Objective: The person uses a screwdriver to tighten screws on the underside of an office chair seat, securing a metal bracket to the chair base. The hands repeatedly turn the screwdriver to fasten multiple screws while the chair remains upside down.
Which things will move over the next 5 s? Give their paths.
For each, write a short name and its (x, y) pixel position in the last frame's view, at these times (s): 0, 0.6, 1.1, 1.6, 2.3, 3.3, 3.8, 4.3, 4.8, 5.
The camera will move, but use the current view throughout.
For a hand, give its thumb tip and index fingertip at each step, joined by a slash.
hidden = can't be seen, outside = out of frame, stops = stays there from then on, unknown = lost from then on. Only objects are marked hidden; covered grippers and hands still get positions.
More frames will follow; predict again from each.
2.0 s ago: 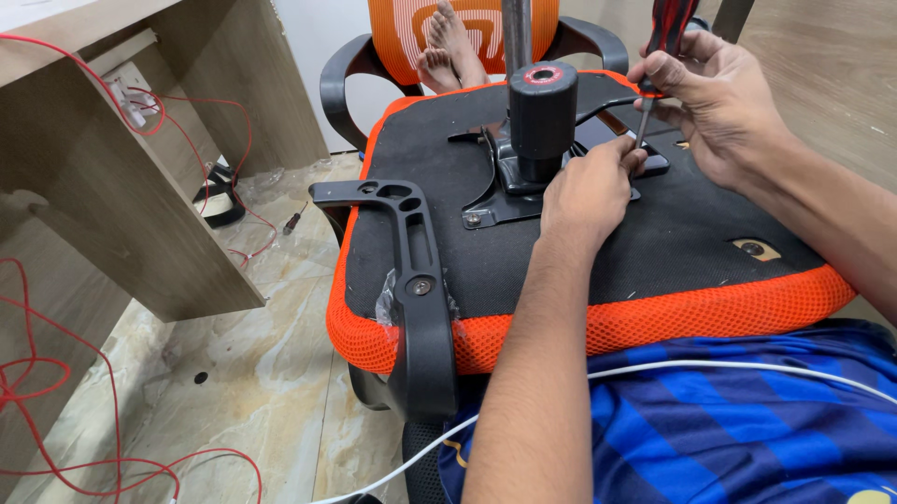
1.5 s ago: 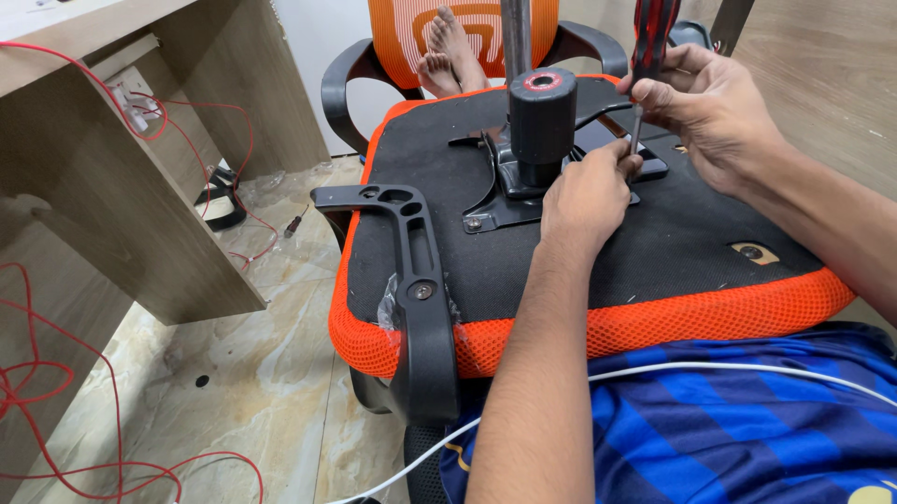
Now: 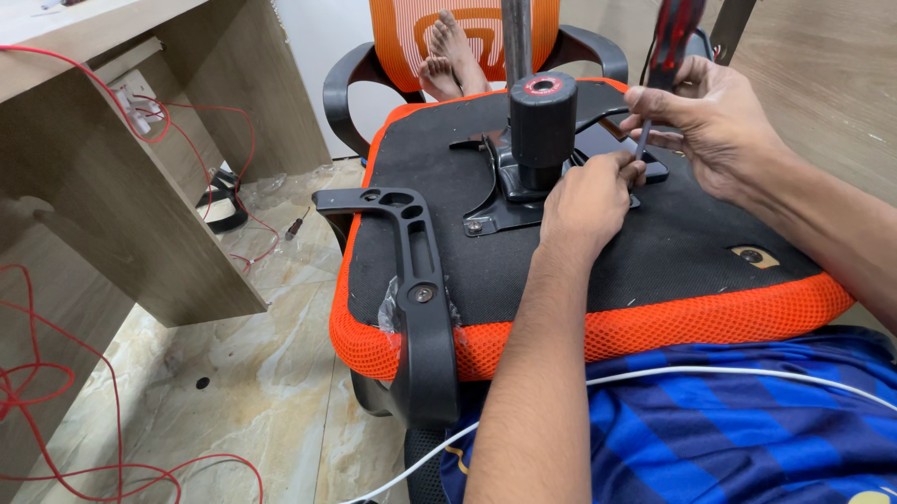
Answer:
red and black screwdriver: (660, 77) (666, 72) (653, 79) (642, 84) (644, 85) (642, 79) (646, 80) (626, 97) (602, 108) (550, 117)
left hand: (634, 164)/(636, 179) (632, 168)/(636, 189) (631, 162)/(637, 185) (629, 166)/(631, 192) (630, 162)/(634, 165) (631, 157)/(632, 166) (634, 156)/(632, 178) (541, 138)/(545, 114) (407, 166)/(430, 159) (419, 173)/(440, 169)
right hand: (640, 95)/(659, 78) (647, 76)/(649, 63) (664, 40)/(648, 38) (676, 42)/(642, 41) (667, 42)/(634, 38) (644, 54)/(654, 38) (644, 60)/(659, 45) (661, 55)/(633, 55) (612, 83)/(587, 73) (573, 96)/(544, 90)

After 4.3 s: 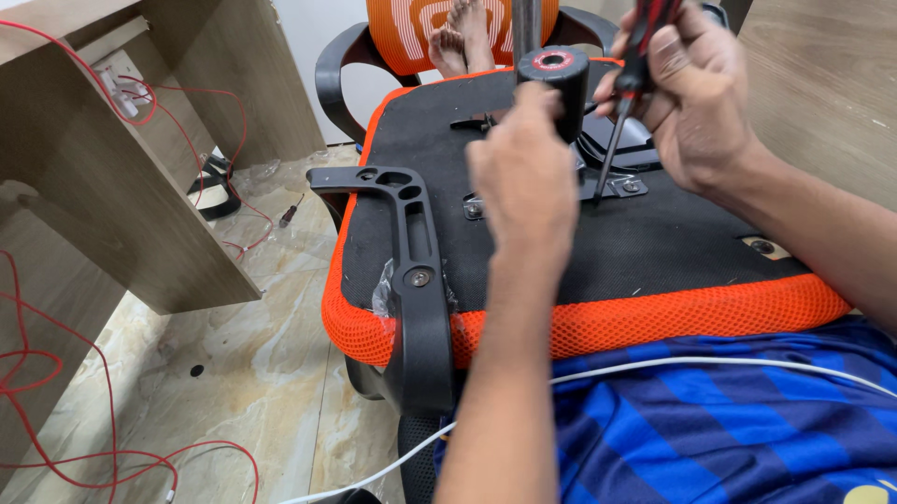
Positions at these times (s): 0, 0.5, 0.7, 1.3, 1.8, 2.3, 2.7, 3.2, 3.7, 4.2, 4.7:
red and black screwdriver: (632, 77) (607, 88) (553, 98) (493, 91) (486, 93) (482, 93) (471, 95) (474, 98) (481, 99) (477, 97) (463, 98)
left hand: (543, 121)/(548, 96) (406, 151)/(430, 145) (418, 159)/(440, 155) (387, 139)/(423, 153) (469, 190)/(475, 168) (487, 189)/(487, 181) (488, 190)/(483, 184) (489, 182)/(486, 178) (492, 184)/(491, 178) (488, 186)/(485, 180) (489, 186)/(485, 187)
right hand: (669, 32)/(639, 33) (618, 61)/(591, 52) (578, 74)/(548, 70) (506, 74)/(485, 41) (492, 80)/(475, 51) (492, 74)/(477, 56) (475, 94)/(468, 82) (479, 80)/(451, 81) (498, 53)/(474, 107) (475, 83)/(456, 88) (473, 90)/(445, 94)

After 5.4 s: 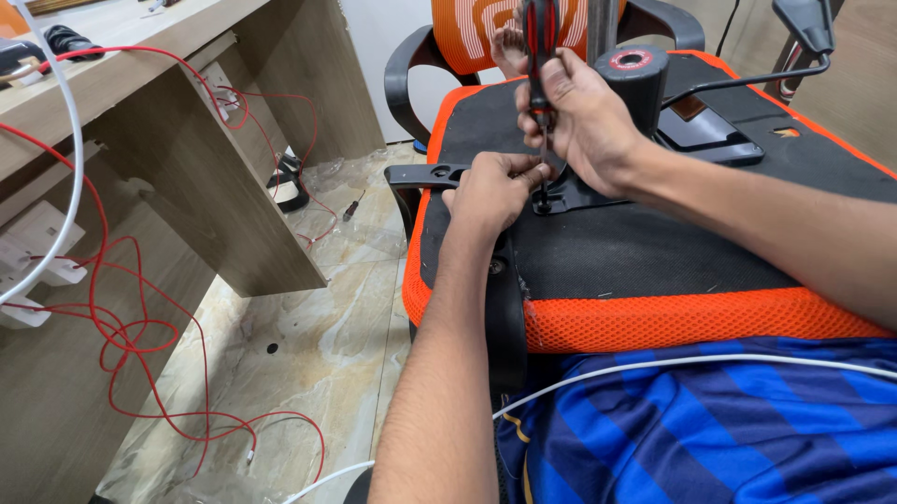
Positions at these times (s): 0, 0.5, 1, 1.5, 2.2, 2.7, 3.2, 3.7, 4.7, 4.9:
right hand: (553, 59)/(527, 72) (541, 62)/(523, 84) (545, 58)/(520, 75) (547, 62)/(522, 71) (512, 78)/(504, 68) (546, 55)/(509, 69) (528, 93)/(516, 64) (540, 95)/(533, 67) (529, 105)/(533, 73) (527, 102)/(518, 84)

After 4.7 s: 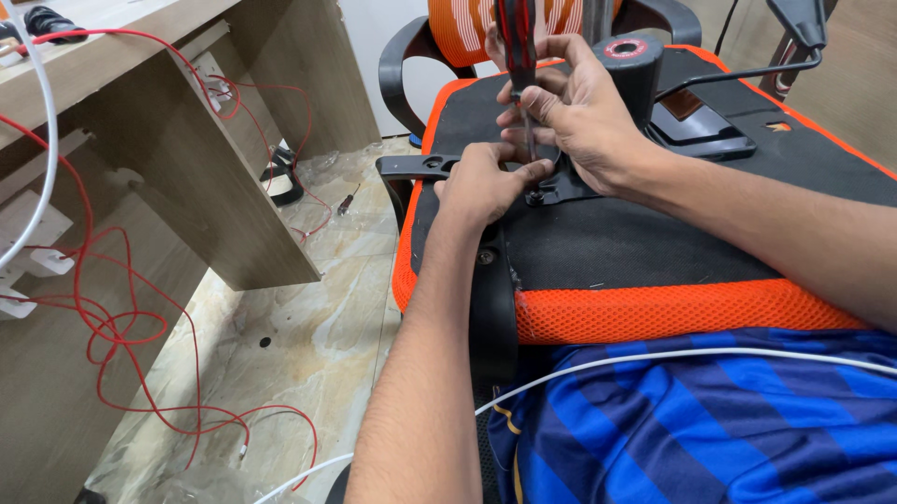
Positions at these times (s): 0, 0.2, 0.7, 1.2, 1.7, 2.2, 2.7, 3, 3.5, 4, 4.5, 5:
right hand: (522, 92)/(527, 60) (521, 90)/(512, 72) (517, 98)/(507, 83) (516, 90)/(504, 80) (516, 96)/(508, 84) (525, 86)/(514, 73) (514, 102)/(527, 63) (515, 108)/(523, 67) (517, 107)/(513, 81) stops

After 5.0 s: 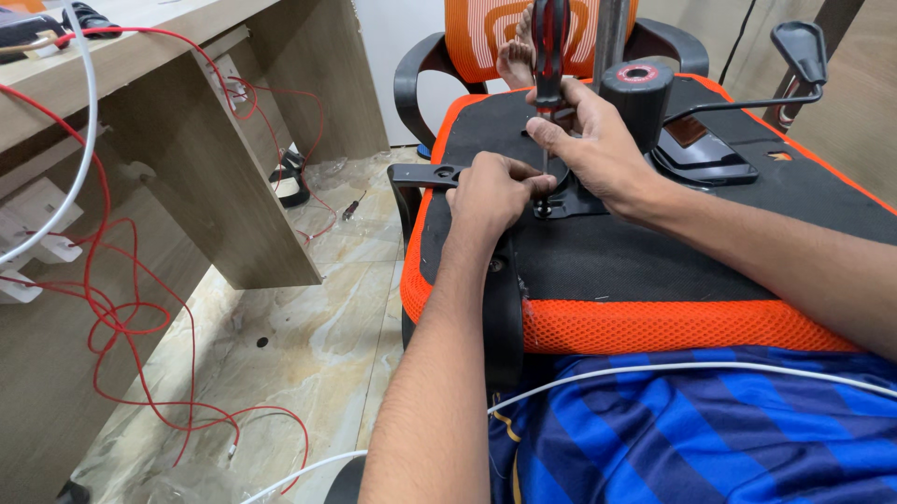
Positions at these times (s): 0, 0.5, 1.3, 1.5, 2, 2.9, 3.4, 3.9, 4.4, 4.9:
right hand: (533, 126)/(531, 100) (534, 125)/(531, 103) (534, 127)/(537, 83) (537, 119)/(535, 95) (543, 119)/(540, 91) (538, 122)/(534, 88) (535, 118)/(530, 84) (530, 129)/(527, 98) (527, 130)/(528, 107) (530, 124)/(530, 104)

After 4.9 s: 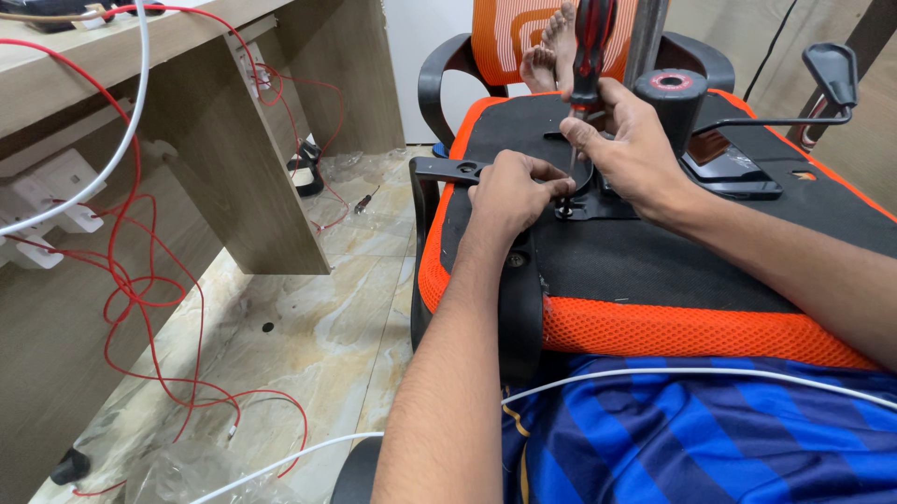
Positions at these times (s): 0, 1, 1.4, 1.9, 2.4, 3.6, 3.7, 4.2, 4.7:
red and black screwdriver: (583, 91) (582, 91) (586, 92) (589, 90) (588, 84) (599, 77) (605, 75) (625, 90) (582, 130)
metal screw: (565, 209) (564, 208) (563, 208) (563, 208) (567, 206) (570, 206) (573, 205) (568, 182) (563, 166)
left hand: (575, 189)/(563, 182) (584, 187)/(563, 174) (579, 186)/(565, 179) (583, 179)/(573, 175) (592, 186)/(567, 180) (580, 200)/(568, 194) (577, 202)/(568, 197) (564, 188)/(560, 185) (549, 149)/(538, 141)
right hand: (563, 124)/(565, 104) (569, 130)/(565, 96) (569, 122)/(567, 101) (573, 116)/(568, 80) (588, 97)/(573, 82) (594, 87)/(586, 69) (601, 77)/(592, 65) (581, 99)/(589, 104) (543, 154)/(543, 142)

